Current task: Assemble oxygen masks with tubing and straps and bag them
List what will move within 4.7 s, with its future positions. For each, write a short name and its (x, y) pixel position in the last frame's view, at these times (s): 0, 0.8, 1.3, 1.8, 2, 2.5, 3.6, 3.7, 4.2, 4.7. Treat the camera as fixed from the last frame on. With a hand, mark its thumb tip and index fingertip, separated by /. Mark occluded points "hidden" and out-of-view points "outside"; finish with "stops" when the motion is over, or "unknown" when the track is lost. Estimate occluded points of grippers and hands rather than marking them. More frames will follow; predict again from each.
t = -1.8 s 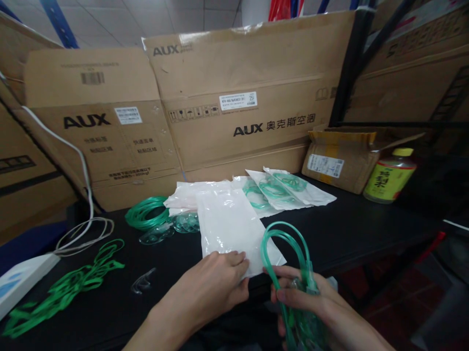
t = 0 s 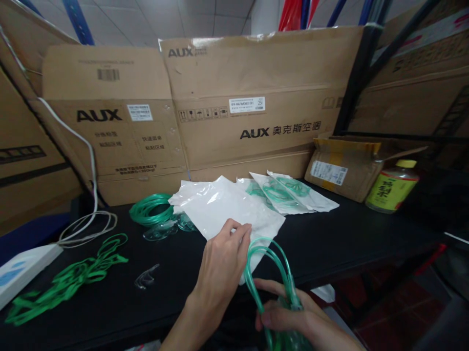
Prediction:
white and clear packaging pouch: (232, 222) (249, 228) (247, 234) (244, 236) (246, 234) (245, 233) (238, 241) stops
oxygen mask with coiled green tubing: (277, 299) (286, 307) (287, 304) (283, 300) (280, 298) (276, 285) (259, 262) (259, 261) (253, 259) (235, 242)
left hand: (248, 233)/(252, 231) (255, 272)/(263, 270) (267, 275)/(276, 270) (262, 264)/(272, 257) (267, 270)/(280, 262) (263, 267)/(272, 256) (274, 279)/(279, 255) (267, 275)/(274, 251) (264, 269)/(273, 251) (271, 267)/(281, 258)
right hand: (263, 319)/(247, 284) (267, 298)/(253, 292) (267, 281)/(262, 265) (280, 295)/(258, 255) (273, 283)/(260, 259) (286, 276)/(268, 256) (269, 254)/(258, 258) (278, 259)/(262, 259) (265, 293)/(250, 270) (254, 289)/(246, 271)

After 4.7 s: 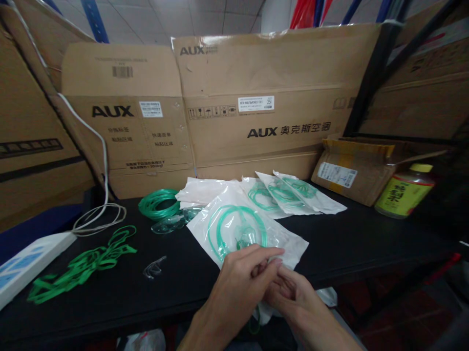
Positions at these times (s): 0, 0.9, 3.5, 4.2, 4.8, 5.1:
white and clear packaging pouch: (243, 237) (239, 239) (308, 188) (327, 190) stops
oxygen mask with coiled green tubing: (242, 238) (235, 237) (306, 190) (325, 190) stops
left hand: (276, 264)/(287, 256) (272, 259)/(283, 254) (236, 289)/(253, 285) (236, 290)/(252, 284) (186, 203)/(189, 203) (174, 220)/(172, 214)
right hand: (260, 284)/(252, 267) (257, 304)/(251, 306) (332, 185)/(325, 174) (244, 225)/(246, 240) (211, 211)/(209, 208) (211, 212)/(210, 209)

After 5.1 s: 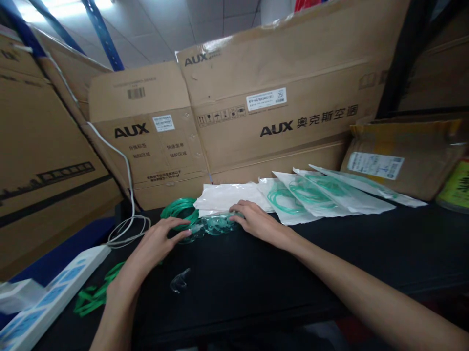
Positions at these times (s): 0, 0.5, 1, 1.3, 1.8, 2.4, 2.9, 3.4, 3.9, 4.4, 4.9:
clear green oxygen mask: (224, 224) (225, 227) (211, 227) (213, 228) (218, 229) (212, 228) (231, 226) (237, 221) (239, 218) (244, 282) (239, 281)
clear green oxygen mask: (191, 233) (194, 231) (191, 235) (182, 237) (194, 233) (197, 231) (202, 230) (215, 226) (217, 226) (196, 229) (196, 229)
left hand: (194, 230)/(192, 224) (197, 232)/(199, 225) (195, 238)/(196, 228) (190, 239)/(188, 232) (195, 236)/(197, 222) (191, 232)/(200, 220) (202, 226)/(206, 216) (221, 223)/(226, 215) (220, 223)/(224, 214) (189, 281)/(190, 259) (186, 290)/(191, 271)
right hand: (231, 219)/(228, 215) (229, 219)/(229, 215) (208, 234)/(211, 220) (216, 233)/(214, 220) (218, 235)/(211, 221) (212, 235)/(207, 220) (235, 231)/(228, 216) (236, 228)/(228, 217) (241, 222)/(237, 210) (245, 283)/(239, 268) (245, 288)/(238, 270)

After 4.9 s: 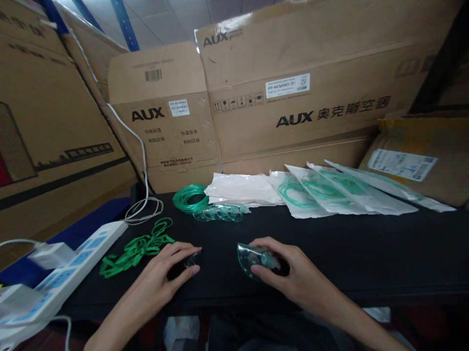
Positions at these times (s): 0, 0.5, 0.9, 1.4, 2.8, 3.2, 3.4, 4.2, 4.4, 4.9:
clear green oxygen mask: (255, 260) (256, 260) (255, 261) (256, 262) (262, 258) (261, 259) (260, 259) (257, 248) (255, 250) (250, 252)
metal nose clip: hidden (195, 261) (194, 260) (199, 256) (243, 257) (244, 256) (244, 257) (244, 242) (245, 242) (246, 246)
left hand: (197, 266)/(202, 250) (199, 270)/(205, 251) (194, 270)/(198, 253) (206, 264)/(209, 250) (248, 265)/(256, 242) (242, 258)/(254, 244) (242, 256)/(249, 246) (247, 246)/(251, 251) (246, 246)/(249, 257) (249, 249)/(247, 267)
right hand: (254, 270)/(247, 253) (253, 269)/(246, 254) (253, 269)/(247, 253) (254, 268)/(245, 253) (255, 259)/(248, 254) (255, 262)/(248, 254) (254, 264)/(248, 256) (257, 257)/(252, 242) (259, 247)/(251, 243) (250, 251)/(243, 243)

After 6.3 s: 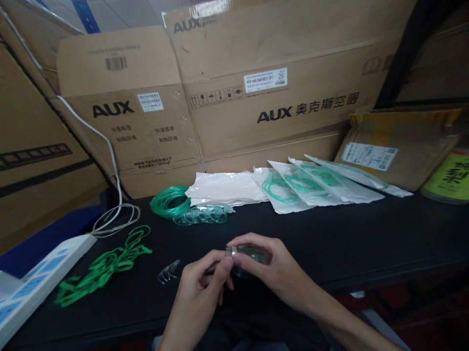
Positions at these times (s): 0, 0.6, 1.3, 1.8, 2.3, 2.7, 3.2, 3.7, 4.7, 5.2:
clear green oxygen mask: (245, 258) (239, 260) (242, 276) (238, 270) (241, 272) (239, 269) (240, 261) (240, 265) (238, 268) (239, 270)
metal nose clip: (233, 252) (225, 256) (230, 264) (227, 258) (229, 262) (229, 253) (231, 251) (230, 256) stops
left hand: (236, 259)/(239, 270) (226, 262)/(233, 272) (228, 271)/(227, 275) (223, 257)/(223, 259) (226, 262)/(225, 271) (223, 253)/(225, 252) (224, 256)/(227, 252) (224, 255)/(224, 258) (220, 254)/(221, 268) (223, 256)/(222, 270)
right hand: (230, 259)/(226, 253) (237, 247)/(231, 250) (238, 261)/(237, 269) (235, 255)/(231, 263) (236, 256)/(232, 268) (239, 253)/(233, 263) (238, 251)/(232, 258) (238, 256)/(231, 256) (240, 260)/(232, 260) (240, 262)/(234, 260)

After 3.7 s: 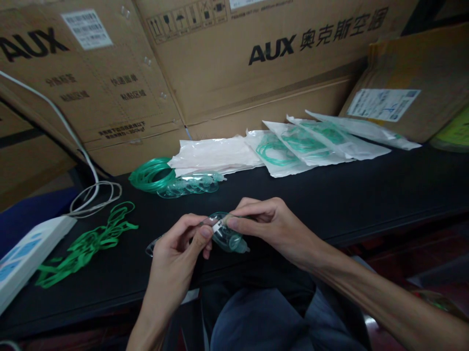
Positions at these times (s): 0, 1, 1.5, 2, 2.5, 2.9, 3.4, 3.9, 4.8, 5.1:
clear green oxygen mask: (229, 234) (227, 238) (228, 239) (232, 230) (228, 229) (227, 223) (232, 232) (218, 250) (209, 243) (207, 244)
metal nose clip: (218, 226) (218, 225) (219, 227) (222, 221) (214, 228) (217, 222) (218, 229) (218, 230) (205, 232) (204, 235)
left hand: (211, 226)/(212, 228) (206, 225)/(209, 238) (210, 226)/(211, 240) (214, 225)/(215, 238) (212, 224)/(215, 240) (220, 231)/(221, 232) (215, 235)/(219, 238) (210, 231)/(210, 228) (200, 239)/(196, 245) (197, 239)/(192, 254)
right hand: (225, 226)/(218, 226) (227, 230)/(219, 231) (228, 232)/(221, 231) (228, 216)/(229, 226) (214, 248)/(209, 219) (218, 242)/(211, 216) (219, 247)/(209, 234) (211, 263)/(213, 227) (219, 260)/(203, 228) (215, 265)/(207, 228)

